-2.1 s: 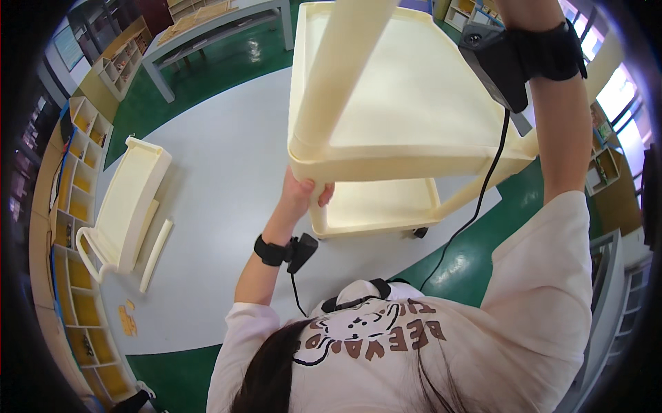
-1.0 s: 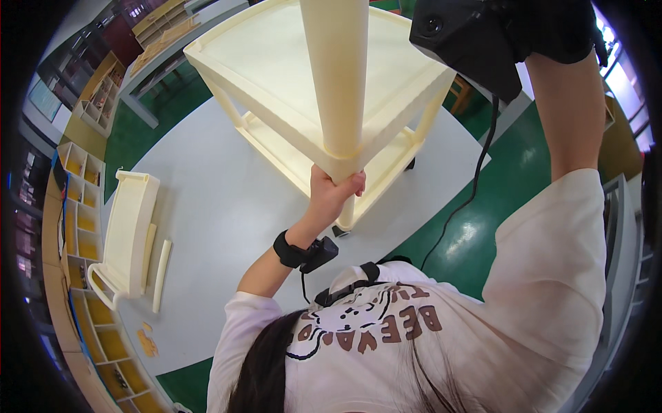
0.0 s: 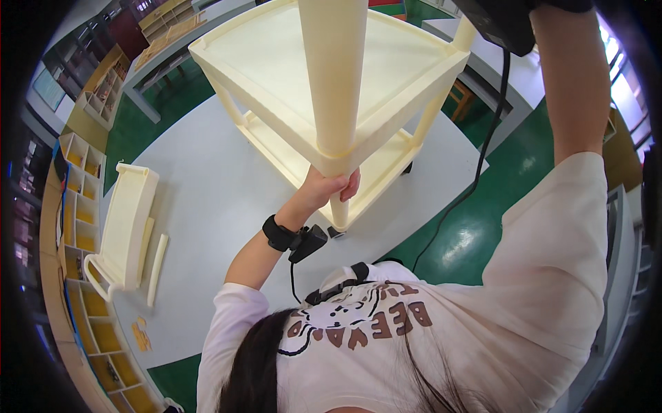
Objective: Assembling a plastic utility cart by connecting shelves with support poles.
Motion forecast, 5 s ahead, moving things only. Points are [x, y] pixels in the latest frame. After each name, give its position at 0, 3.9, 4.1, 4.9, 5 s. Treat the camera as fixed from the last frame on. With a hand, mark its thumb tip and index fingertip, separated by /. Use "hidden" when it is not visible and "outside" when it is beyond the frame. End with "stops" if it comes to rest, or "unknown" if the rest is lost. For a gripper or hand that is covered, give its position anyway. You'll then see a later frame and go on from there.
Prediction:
cream plastic wheeled cart frame: [331, 103] [297, 68] [302, 13] [257, 3] [256, 3]
left hand: [346, 182]/[354, 172] [160, 120]/[170, 127] [168, 118]/[172, 128] [184, 105]/[193, 115] [189, 105]/[195, 113]

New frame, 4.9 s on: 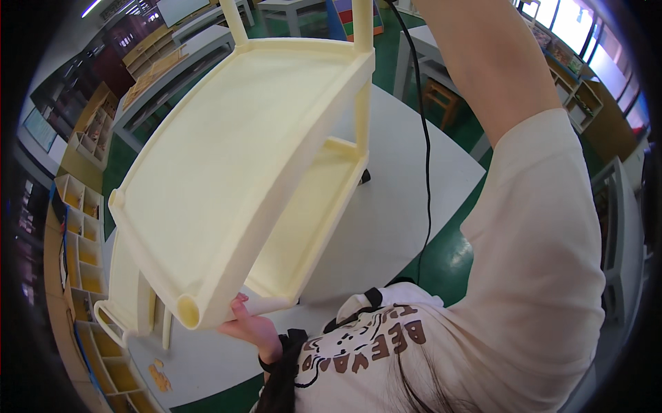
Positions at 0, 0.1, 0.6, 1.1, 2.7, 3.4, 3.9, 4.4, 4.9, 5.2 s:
cream plastic wheeled cart frame: [269, 176] [269, 178] [264, 180] [273, 208] [230, 245] [241, 238] [258, 253] stops
cream support pole: [167, 325] [167, 325] [167, 325] [167, 325] [178, 334] [208, 353] outside outside [194, 412] [115, 327]
left hand: [226, 297]/[238, 302] [232, 299]/[238, 299] [231, 307]/[233, 290] [234, 293]/[229, 282] [184, 330]/[172, 322] [211, 348]/[206, 344] [181, 398]/[178, 412] [230, 391]/[229, 399] [200, 363]/[212, 371] [156, 366]/[135, 381]

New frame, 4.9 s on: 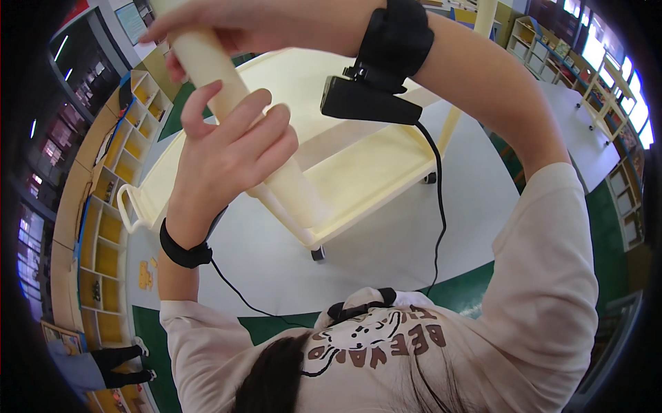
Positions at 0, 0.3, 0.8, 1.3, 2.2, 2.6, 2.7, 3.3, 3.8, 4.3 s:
cream plastic wheeled cart frame: [341, 139] [341, 139] [341, 139] [331, 140] [332, 130] [328, 122] [330, 125] [329, 119] [329, 120] [322, 131]
cream support pole: [243, 119] [226, 60] [237, 77] [208, 66] [238, 60] [249, 33] [254, 36] [256, 47] [255, 73] [296, 99]
left hand: [264, 134]/[277, 132] [212, 127]/[190, 106] [255, 186]/[266, 167] [281, 212]/[302, 197] [327, 204]/[327, 198] [327, 210]/[327, 209] [327, 211]/[327, 208] [327, 197]/[328, 199] [321, 212]/[318, 206] [344, 192]/[341, 189]

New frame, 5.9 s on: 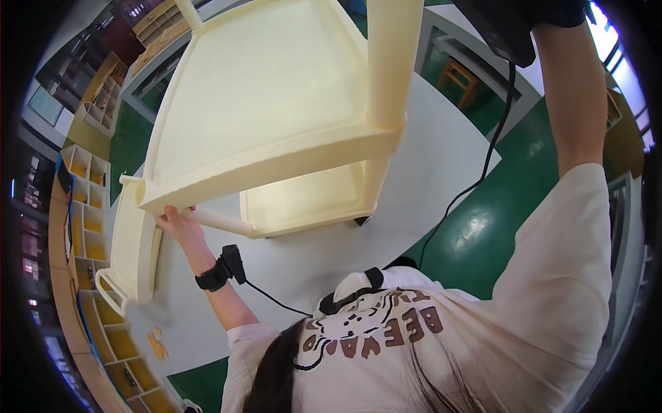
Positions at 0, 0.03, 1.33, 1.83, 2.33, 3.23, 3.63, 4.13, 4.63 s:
cream plastic wheeled cart frame: [284, 129] [285, 126] [186, 79] [179, 72] [147, 62] [142, 76] [156, 82] [190, 79] [166, 95]
cream support pole: [393, 57] [393, 54] outside outside outside outside outside outside outside
left hand: [164, 202]/[161, 187] [166, 204]/[160, 189] [216, 168]/[146, 177] [212, 200]/[155, 198] [157, 220]/[134, 210] [160, 229]/[142, 216] [192, 209]/[145, 203] [242, 189]/[181, 185] [202, 216]/[143, 206]

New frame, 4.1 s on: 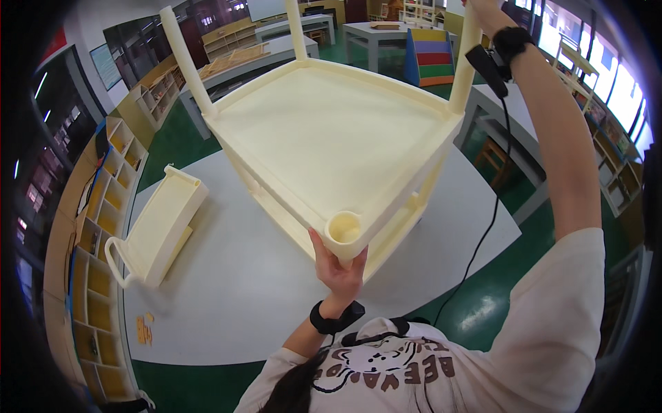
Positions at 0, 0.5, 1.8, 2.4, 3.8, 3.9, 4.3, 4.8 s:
cream plastic wheeled cart frame: [336, 150] [333, 162] [329, 161] [327, 161] [358, 177] [359, 175] [357, 172] [360, 170]
cream support pole: [467, 54] [471, 52] [453, 63] [444, 61] [363, 186] [475, 112] [480, 113] [490, 105]
left hand: [360, 246]/[305, 228] [320, 256]/[265, 233] [268, 230]/[244, 217] [263, 235]/[243, 224] [324, 269]/[311, 241] [318, 287]/[314, 265] [302, 322]/[302, 307] [280, 306]/[281, 293]
right hand: outside outside [519, 125]/[502, 112] [442, 165]/[439, 127] [473, 172]/[482, 134] [474, 169]/[484, 133] [475, 162]/[481, 138] [475, 165]/[485, 139]

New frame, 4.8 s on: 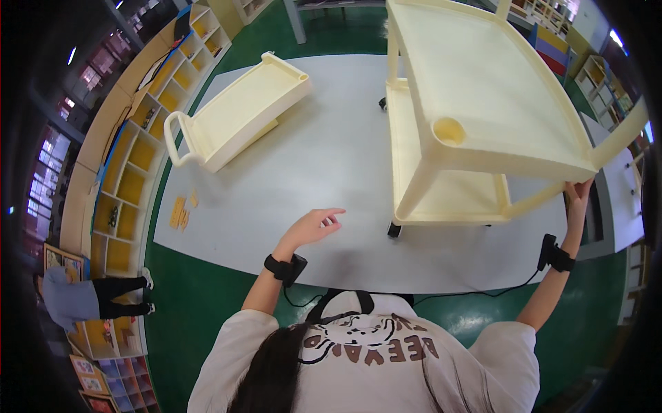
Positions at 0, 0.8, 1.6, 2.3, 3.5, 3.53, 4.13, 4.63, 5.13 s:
cream plastic wheeled cart frame: [476, 124] [467, 114] [467, 114] [467, 114] [467, 114] [467, 114] [470, 108] [474, 139] [474, 139]
cream support pole: [623, 132] [611, 97] [611, 97] [611, 97] [611, 97] [611, 97] hidden [622, 140] [622, 140]
cream support pole: [261, 133] [261, 133] hidden hidden [272, 176] [273, 175] [276, 151] [291, 146] [367, 191]
left hand: [338, 225]/[344, 212] [275, 157]/[274, 147] [260, 135]/[252, 126] [253, 134]/[247, 129] [274, 186]/[270, 177] [275, 185]/[270, 177] [275, 166]/[271, 151] [277, 134]/[276, 113] [343, 138]/[373, 147]
right hand: [569, 178]/[584, 161] [566, 211]/[571, 201] [553, 307]/[558, 301] [407, 244]/[402, 237] [425, 220]/[440, 200] [419, 215]/[432, 197] [399, 203]/[405, 209] [411, 234]/[428, 219] [460, 93]/[448, 25]

